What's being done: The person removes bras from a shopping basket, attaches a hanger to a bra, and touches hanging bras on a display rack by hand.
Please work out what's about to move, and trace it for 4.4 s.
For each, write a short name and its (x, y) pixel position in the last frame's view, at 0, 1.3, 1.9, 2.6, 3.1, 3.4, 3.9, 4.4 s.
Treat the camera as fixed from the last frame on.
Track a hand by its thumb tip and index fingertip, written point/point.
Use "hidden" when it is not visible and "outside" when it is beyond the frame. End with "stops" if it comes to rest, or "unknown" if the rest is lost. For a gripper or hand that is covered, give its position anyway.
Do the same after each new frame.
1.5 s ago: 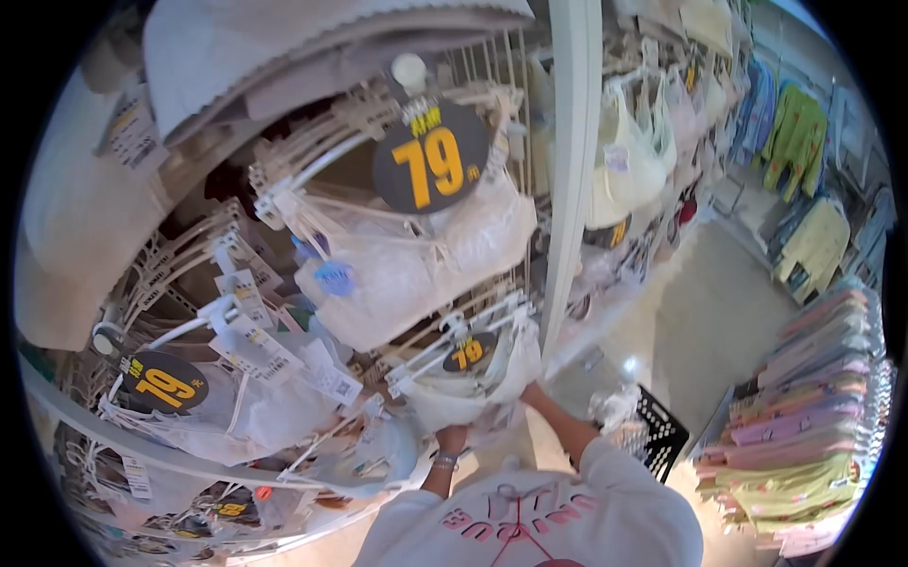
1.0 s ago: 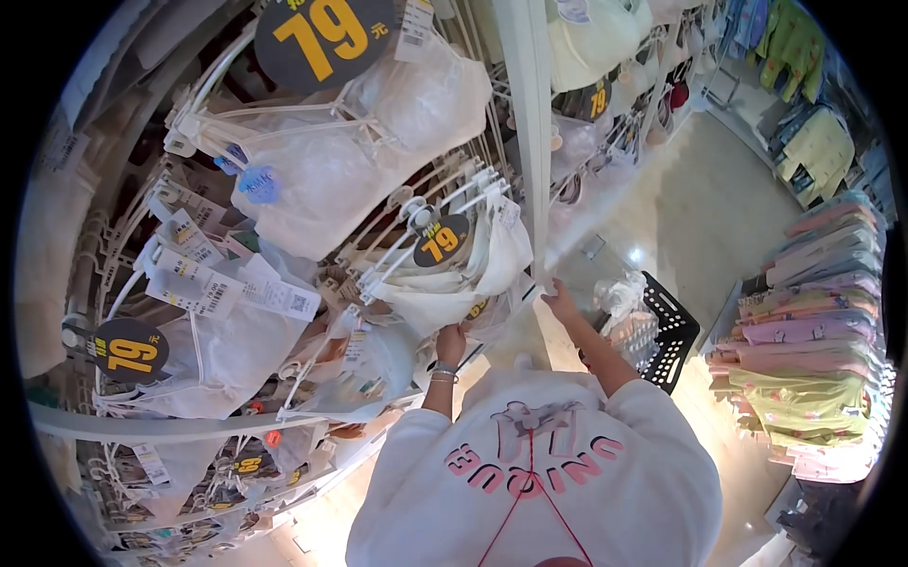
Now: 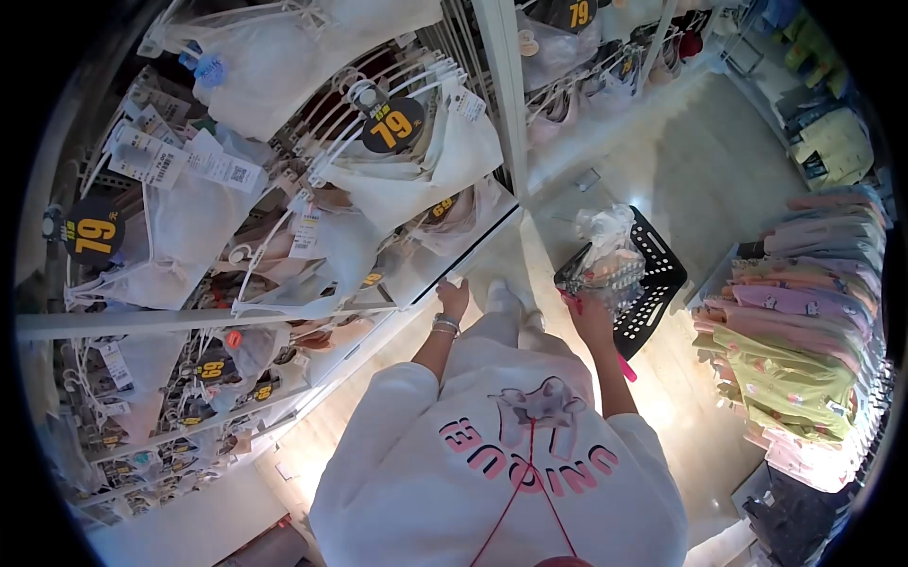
black shopping basket cart with pink handle: (624, 283) (608, 265) (627, 270) (703, 286) (731, 244) (736, 198) (741, 153) (759, 136)
left hand: (468, 280)/(441, 277) (430, 237)/(407, 236) (565, 305)/(568, 276) (637, 293)/(637, 287) (680, 258)/(678, 251) (699, 230)/(698, 225) (720, 197)/(720, 194) (736, 170)/(734, 165)
right hand: (567, 300)/(580, 298) (578, 299)/(586, 302) (632, 332)/(622, 353) (659, 296)/(654, 313) (707, 258)/(700, 273) (726, 232)/(720, 249) (743, 196)/(741, 211) (758, 169)/(756, 180)

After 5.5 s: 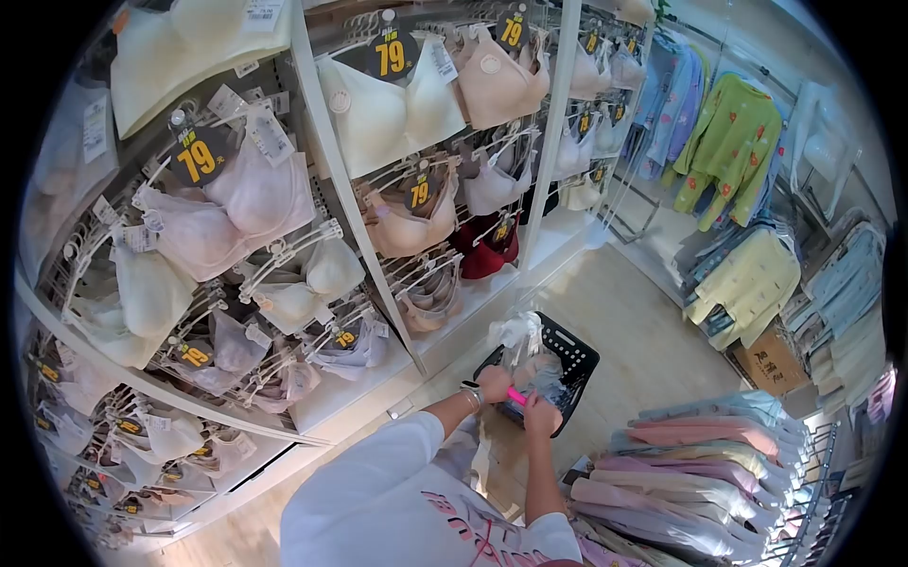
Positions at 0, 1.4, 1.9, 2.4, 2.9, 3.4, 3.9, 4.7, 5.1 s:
black shopping basket cart with pink handle: (541, 370) (526, 268) (497, 183) stops
cream seamless bra with round pink tag: (393, 116) (395, 116) (403, 109) (400, 109) (407, 106) (410, 108) (402, 113) (385, 114) (391, 109)
left hand: (507, 396)/(505, 390) (414, 147)/(411, 144) (404, 156)/(402, 149) (381, 174)/(385, 165) (346, 180)/(353, 163) (352, 182)/(368, 161) (395, 189)/(370, 175) (356, 178)/(352, 175) (376, 177)/(373, 174)
right hand: (535, 391)/(534, 406) (580, 332)/(583, 343) (524, 242)/(523, 241) (449, 147)/(435, 143) (499, 118)/(482, 111) (495, 122)/(475, 113) (490, 123)/(476, 115) (471, 144)/(454, 141) (421, 165)/(405, 163)

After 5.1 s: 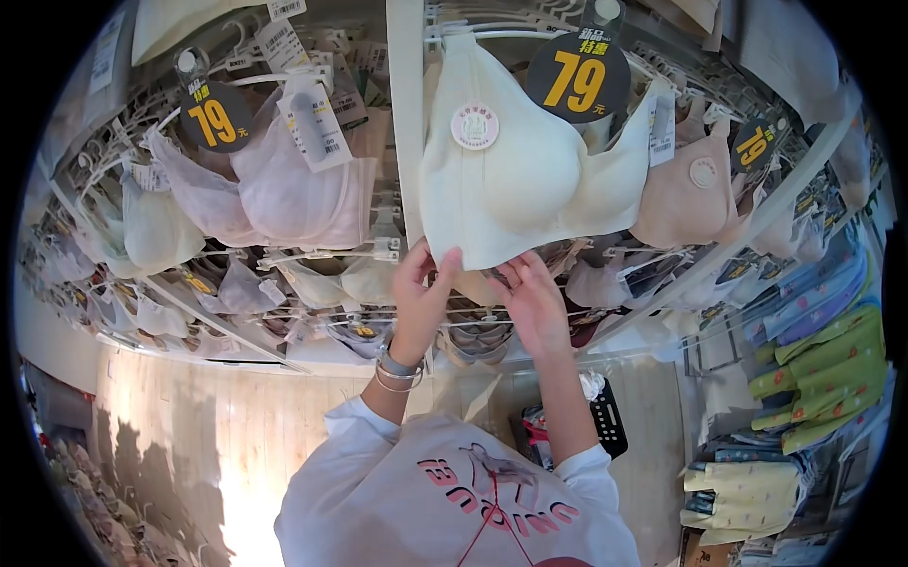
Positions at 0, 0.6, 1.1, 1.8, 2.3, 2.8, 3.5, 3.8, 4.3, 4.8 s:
cream seamless bra with round pink tag: (528, 177) (527, 184) (520, 184) (533, 199) (543, 198) (540, 197) (517, 186) stops
left hand: (456, 253)/(457, 242) (465, 254)/(457, 229) (462, 236)/(458, 209) (440, 243)/(432, 217) (453, 255)/(453, 242) (528, 259)/(538, 252) (514, 249)/(519, 241) (517, 254)/(520, 242) (499, 241)/(505, 236) (499, 264)/(505, 246)
right hand: (527, 269)/(513, 243) (510, 266)/(496, 252) (519, 268)/(505, 241) (577, 258)/(584, 230) (579, 264)/(588, 234) (568, 260)/(572, 235) (531, 249)/(532, 228) (535, 240)/(541, 222) (533, 263)/(542, 256) (511, 267)/(515, 250)

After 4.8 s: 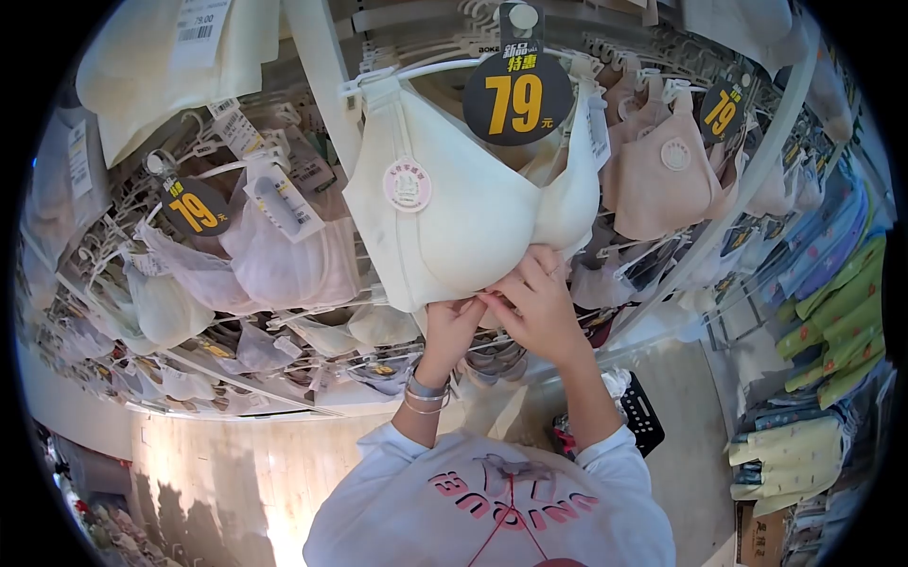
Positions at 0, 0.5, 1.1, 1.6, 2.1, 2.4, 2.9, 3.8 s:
cream seamless bra with round pink tag: (480, 215) (481, 211) (484, 208) (484, 198) (488, 199) (488, 192) (490, 196) (483, 192)
left hand: (485, 294)/(487, 275) (492, 295)/(493, 277) (443, 264)/(428, 259) (437, 266)/(442, 259) (438, 258)/(452, 223) (453, 242)/(455, 216) (440, 236)/(447, 232) (442, 253)/(438, 252)
right hand: (492, 297)/(492, 282) (469, 314)/(456, 292) (475, 311)/(460, 290) (461, 262)/(504, 243) (490, 230)/(530, 194) (501, 229)/(525, 201) (511, 227)/(533, 199) (478, 262)/(484, 252)

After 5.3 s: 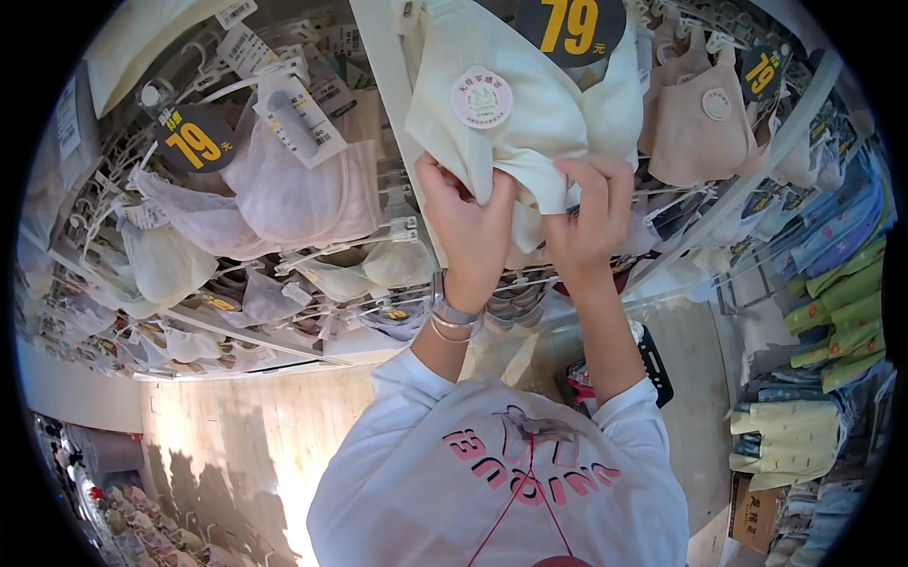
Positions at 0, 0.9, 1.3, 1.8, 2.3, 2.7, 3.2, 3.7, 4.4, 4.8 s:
cream seamless bra with round pink tag: (528, 113) (538, 114) (542, 111) (545, 112) (540, 115) (548, 111) (542, 116) (536, 124) (547, 125) (546, 117)
left hand: (503, 165)/(455, 139) (498, 172)/(467, 140) (519, 169)/(482, 141) (513, 171)/(483, 143) (508, 173)/(477, 139) (522, 175)/(491, 139) (518, 170)/(478, 128) (492, 191)/(409, 142) (491, 208)/(409, 131) (482, 210)/(412, 132)
right hand: (550, 175)/(566, 165) (551, 175)/(566, 157) (524, 185)/(536, 164) (522, 202)/(533, 184) (544, 185)/(548, 127) (546, 182)/(545, 139) (558, 166)/(556, 129) (540, 194)/(543, 170) (537, 216)/(543, 206) (524, 243)/(530, 215)

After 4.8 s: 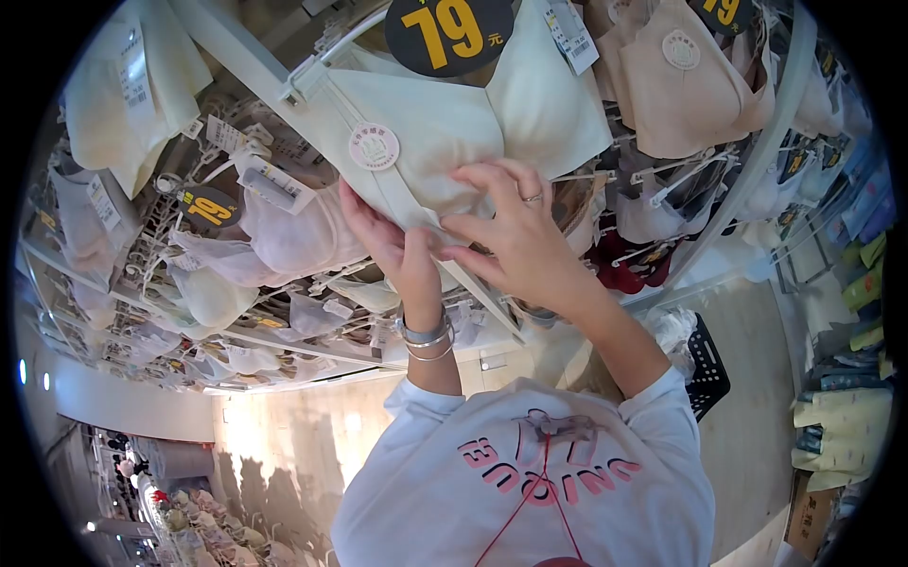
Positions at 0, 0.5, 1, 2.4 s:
left hand: (420, 230)/(347, 176) (428, 234)/(351, 172) (426, 228)/(350, 169) (428, 220)/(422, 209)
right hand: (459, 255)/(459, 227) (431, 236)/(424, 217) (442, 245)/(436, 226) (449, 231)/(458, 219)

